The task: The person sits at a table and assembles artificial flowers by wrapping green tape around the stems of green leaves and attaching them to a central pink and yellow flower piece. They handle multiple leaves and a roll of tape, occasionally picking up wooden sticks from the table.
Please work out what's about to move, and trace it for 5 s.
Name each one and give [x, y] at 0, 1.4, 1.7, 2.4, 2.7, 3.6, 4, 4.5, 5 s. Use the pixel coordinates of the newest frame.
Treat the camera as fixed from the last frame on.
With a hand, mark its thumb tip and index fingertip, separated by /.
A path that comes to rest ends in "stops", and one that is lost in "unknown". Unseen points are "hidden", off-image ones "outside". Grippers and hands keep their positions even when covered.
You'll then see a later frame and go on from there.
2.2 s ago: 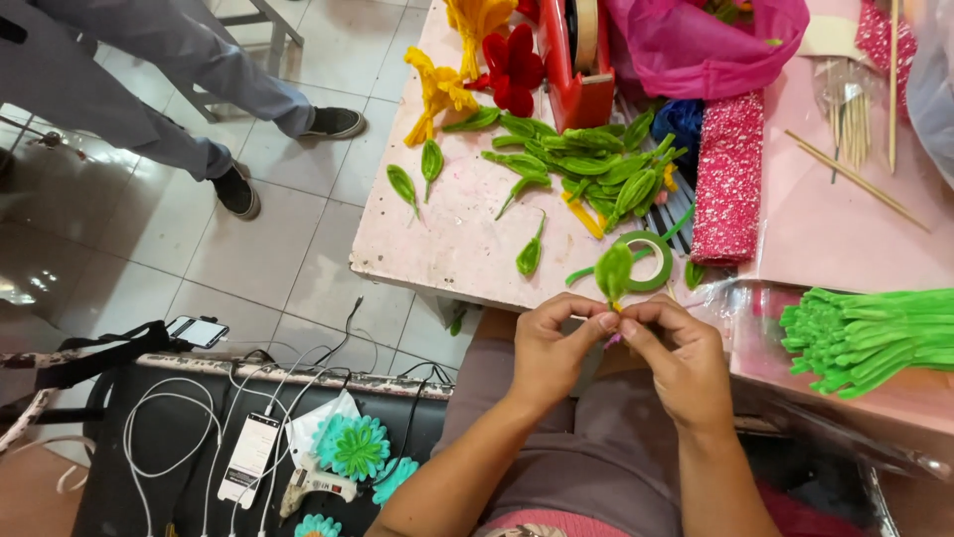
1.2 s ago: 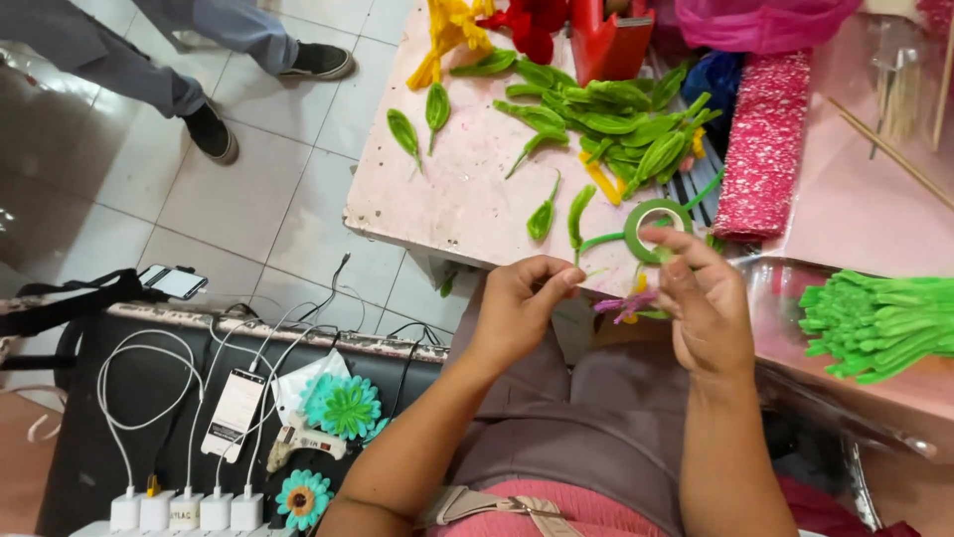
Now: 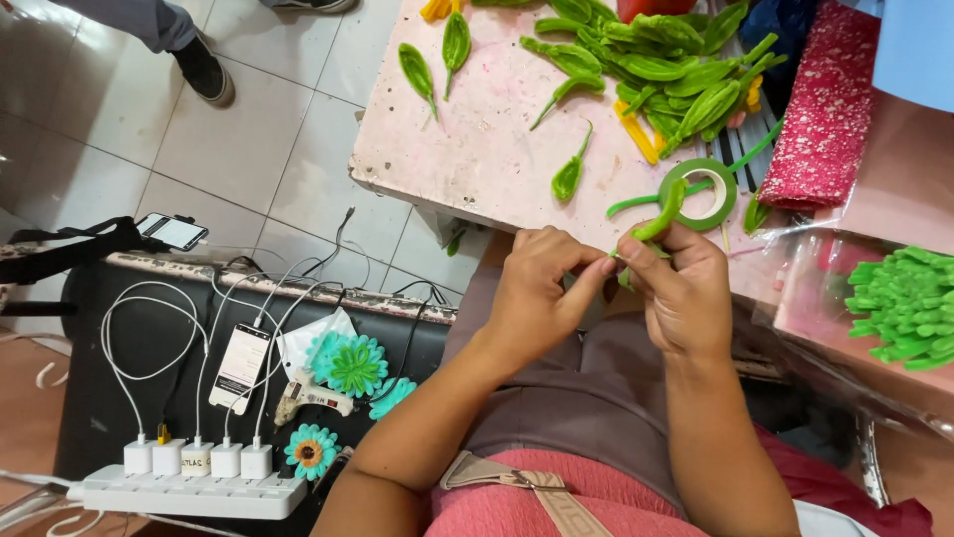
green pipe-cleaner leaf: [663, 213] [615, 224] [544, 178] [468, 100] stops
green pipe-cleaner leaf: [566, 176] [566, 176] [566, 176] [566, 176] [526, 146] [494, 134] stops
thin wooden stick: outside outside outside outside outside outside outside outside [896, 297]
strip of green floral tape: [626, 277] [648, 289] [665, 281] [685, 291] [691, 290] hidden hidden hidden hidden
left hand: [614, 262]/[608, 267] [600, 264]/[605, 271] [545, 217]/[532, 227] [570, 183]/[543, 156] [520, 164]/[519, 153] [594, 194]/[591, 185] [600, 210]/[594, 214] [651, 256]/[645, 259] [754, 274]/[761, 238]
right hand: [620, 239]/[628, 234] [669, 247]/[637, 231] [733, 235]/[692, 224] [779, 234]/[736, 223] [776, 242]/[737, 233] [839, 206]/[833, 178] outside outside [830, 316]/[818, 307]

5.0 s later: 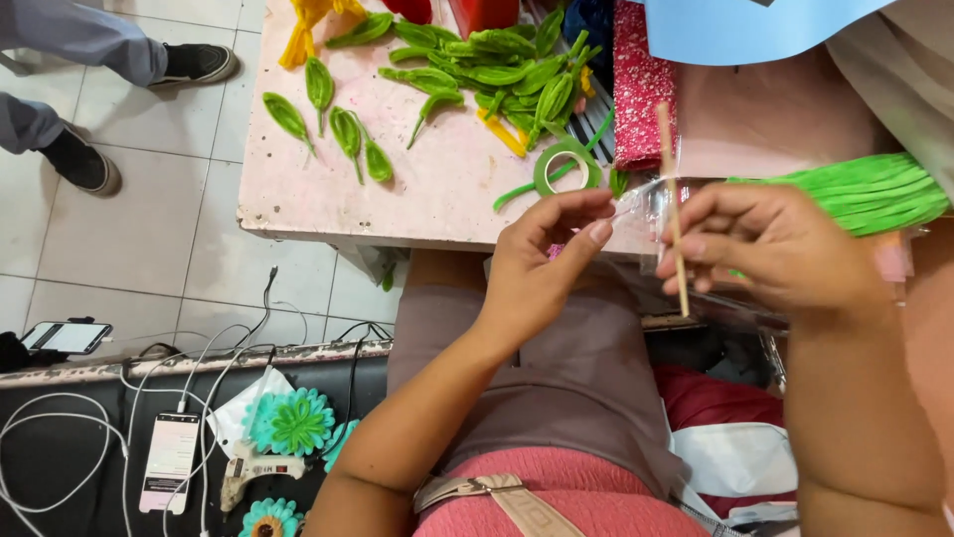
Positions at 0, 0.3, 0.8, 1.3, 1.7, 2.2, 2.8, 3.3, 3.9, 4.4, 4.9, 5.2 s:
green pipe-cleaner leaf: [377, 161] [377, 161] [377, 161] [377, 161] [377, 161] [362, 171] [435, 149] [489, 175] [529, 214] [545, 226] [553, 218] [550, 213]
thin wooden stick: [674, 212] [553, 285] [419, 294] [427, 289] [428, 271] [338, 298] [409, 267] [448, 271] [516, 288] [526, 298] [528, 286] hidden
left hand: [606, 229]/[606, 198] [549, 234]/[561, 208] [419, 262]/[432, 242] [435, 262]/[444, 245] [436, 253]/[437, 221] [347, 264]/[352, 241] [430, 237]/[430, 214] [461, 245]/[464, 230] [526, 278]/[534, 263] [532, 289]/[544, 275] [534, 276]/[551, 272] [528, 267]/[550, 259]
right hand: [679, 251]/[669, 246] [564, 306]/[555, 305] [531, 253]/[543, 222] [563, 187]/[570, 161] [514, 177]/[514, 150] [380, 162]/[366, 156] [441, 176]/[447, 174] [487, 205]/[490, 196] [537, 238]/[541, 232] [548, 252]/[554, 244] [552, 244]/[556, 240] [550, 240]/[552, 233]

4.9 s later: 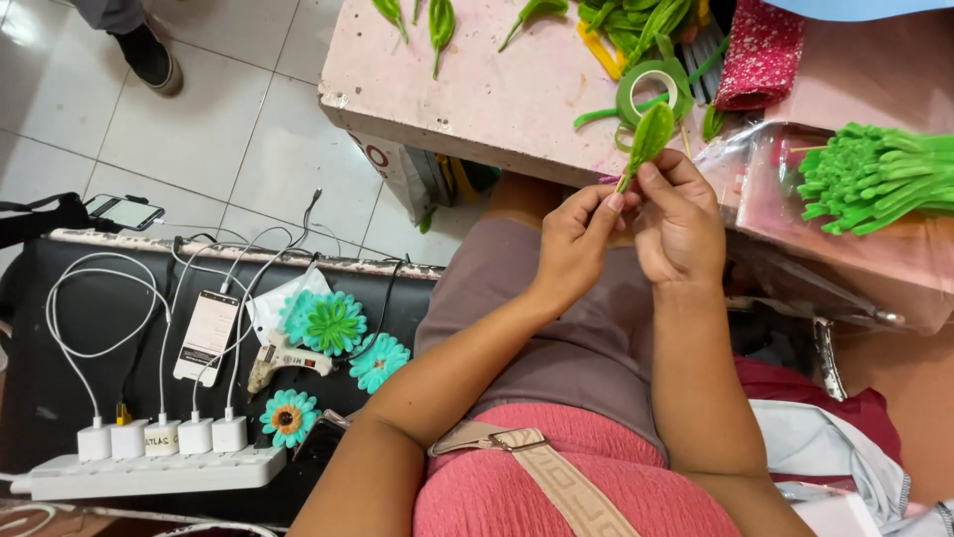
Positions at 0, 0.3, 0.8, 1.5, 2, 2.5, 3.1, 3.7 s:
green pipe-cleaner leaf: [650, 136] [649, 129] [644, 127] [597, 128] [557, 84] [539, 67] [508, 25] [575, 120]
thin wooden stick: [616, 195] hidden hidden hidden [547, 204] [538, 188] [516, 169] [540, 231]
strip of green floral tape: [635, 133] [635, 133] [635, 133] [635, 133] [635, 133] [676, 127] [612, 135] [631, 176]
left hand: [615, 196]/[634, 196] [613, 183]/[637, 180] [613, 173]/[633, 181] [566, 180]/[584, 186] [548, 140]/[568, 150] [532, 124]/[552, 135] [508, 99]/[530, 110] [555, 180]/[571, 195]
right hand: [642, 165]/[647, 161] [639, 163]/[642, 156] [635, 163]/[640, 156] [581, 160]/[578, 170] [677, 79]/[692, 53] [698, 65]/[697, 54] [674, 46]/[668, 33] [633, 159]/[634, 156]

